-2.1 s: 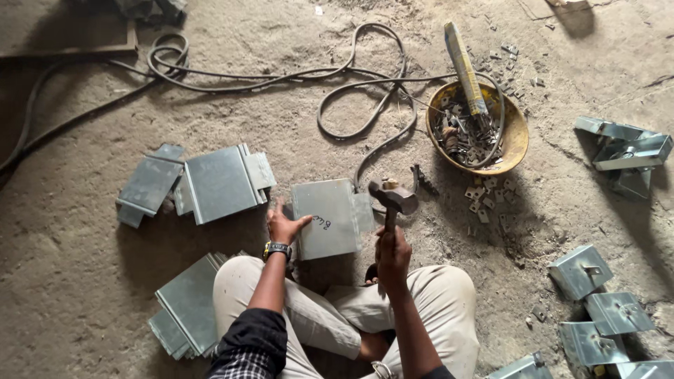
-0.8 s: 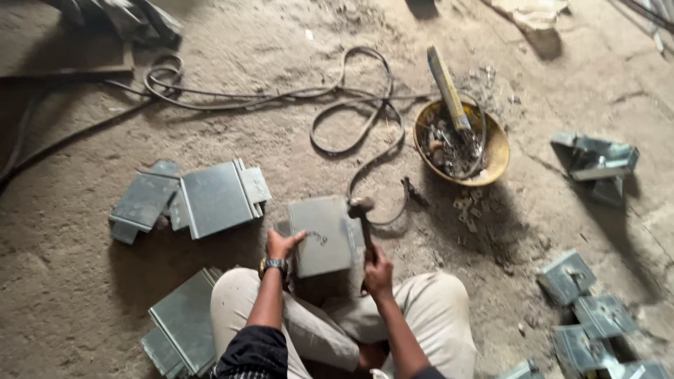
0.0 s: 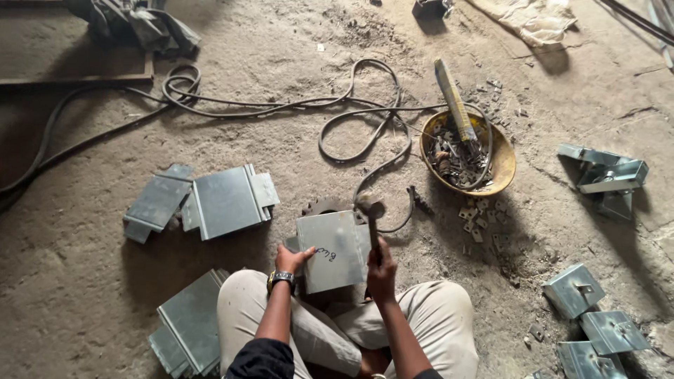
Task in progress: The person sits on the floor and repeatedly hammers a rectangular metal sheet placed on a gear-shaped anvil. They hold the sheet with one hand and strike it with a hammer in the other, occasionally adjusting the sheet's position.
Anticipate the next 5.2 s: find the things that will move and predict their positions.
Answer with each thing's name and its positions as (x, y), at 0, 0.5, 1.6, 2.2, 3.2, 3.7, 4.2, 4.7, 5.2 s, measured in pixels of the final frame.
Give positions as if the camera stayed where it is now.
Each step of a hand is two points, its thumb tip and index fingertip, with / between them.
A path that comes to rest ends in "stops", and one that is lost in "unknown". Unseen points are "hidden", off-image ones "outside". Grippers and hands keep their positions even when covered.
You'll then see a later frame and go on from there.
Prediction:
metal sheet with black handwriting: (330, 251) (331, 251) (327, 234) (327, 231) hidden hidden hidden (312, 246) (315, 249)
hammer: (374, 236) (367, 222) (371, 237) (384, 246) hidden hidden (392, 248) (388, 248) (379, 242)
left hand: (314, 251)/(282, 248) (315, 248)/(283, 246) (312, 231)/(282, 232) (311, 228)/(279, 229) unknown
right hand: (373, 253)/(373, 240) (370, 241)/(368, 230) (379, 257)/(374, 249) (387, 265)/(382, 255) (391, 289)/(390, 277) unknown

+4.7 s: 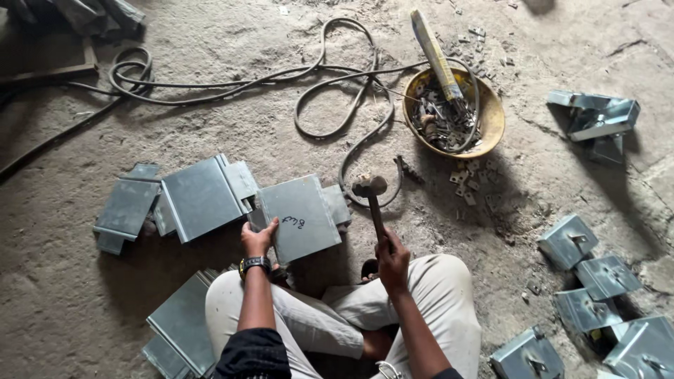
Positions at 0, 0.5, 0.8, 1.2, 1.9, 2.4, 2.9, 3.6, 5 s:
metal sheet with black handwriting: (299, 219) (303, 221) (303, 216) (309, 214) (310, 211) (309, 208) (308, 203) (301, 195) (300, 222)
hammer: (376, 216) (366, 211) (357, 215) (370, 219) (364, 216) (366, 221) (366, 220) (360, 225) (390, 216)
left hand: (278, 217)/(257, 221) (280, 216)/(253, 218) (281, 217)/(259, 219) (289, 215)/(261, 220) (290, 210)/(260, 214) (289, 208)/(258, 213) (288, 202)/(257, 210) (281, 199)/(255, 211) (272, 222)/(261, 216)
right hand: (383, 235)/(378, 230) (372, 225)/(368, 214) (366, 231)/(365, 220) (371, 239)/(370, 223) (369, 235)/(365, 227) (369, 242)/(366, 229) (373, 244)/(368, 231) (371, 247)/(369, 238) (392, 235)/(388, 229)

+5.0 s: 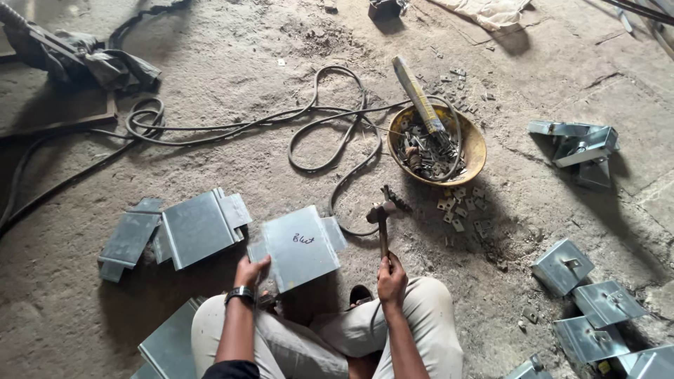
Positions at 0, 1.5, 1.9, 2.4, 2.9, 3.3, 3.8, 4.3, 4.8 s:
metal sheet with black handwriting: (299, 248) (306, 237) (305, 234) (303, 229) (303, 225) (302, 223) (301, 221) (301, 224) (308, 235)
hammer: (383, 240) (387, 231) (346, 230) (339, 241) (355, 245) (361, 242) (367, 239) (373, 249) (358, 253)
left hand: (272, 248)/(263, 243) (281, 238)/(256, 243) (277, 235)/(256, 240) (276, 231)/(257, 237) (274, 226)/(255, 233) (274, 222)/(256, 227) (274, 220)/(256, 228) (272, 221)/(253, 228) (279, 230)/(257, 231)
right hand: (386, 258)/(382, 253) (379, 254)/(380, 241) (353, 250)/(348, 242) (351, 253)/(350, 243) (356, 258)/(354, 246) (364, 267)/(363, 251) (369, 268)/(369, 253) (371, 278)/(369, 271) (363, 276)/(361, 264)

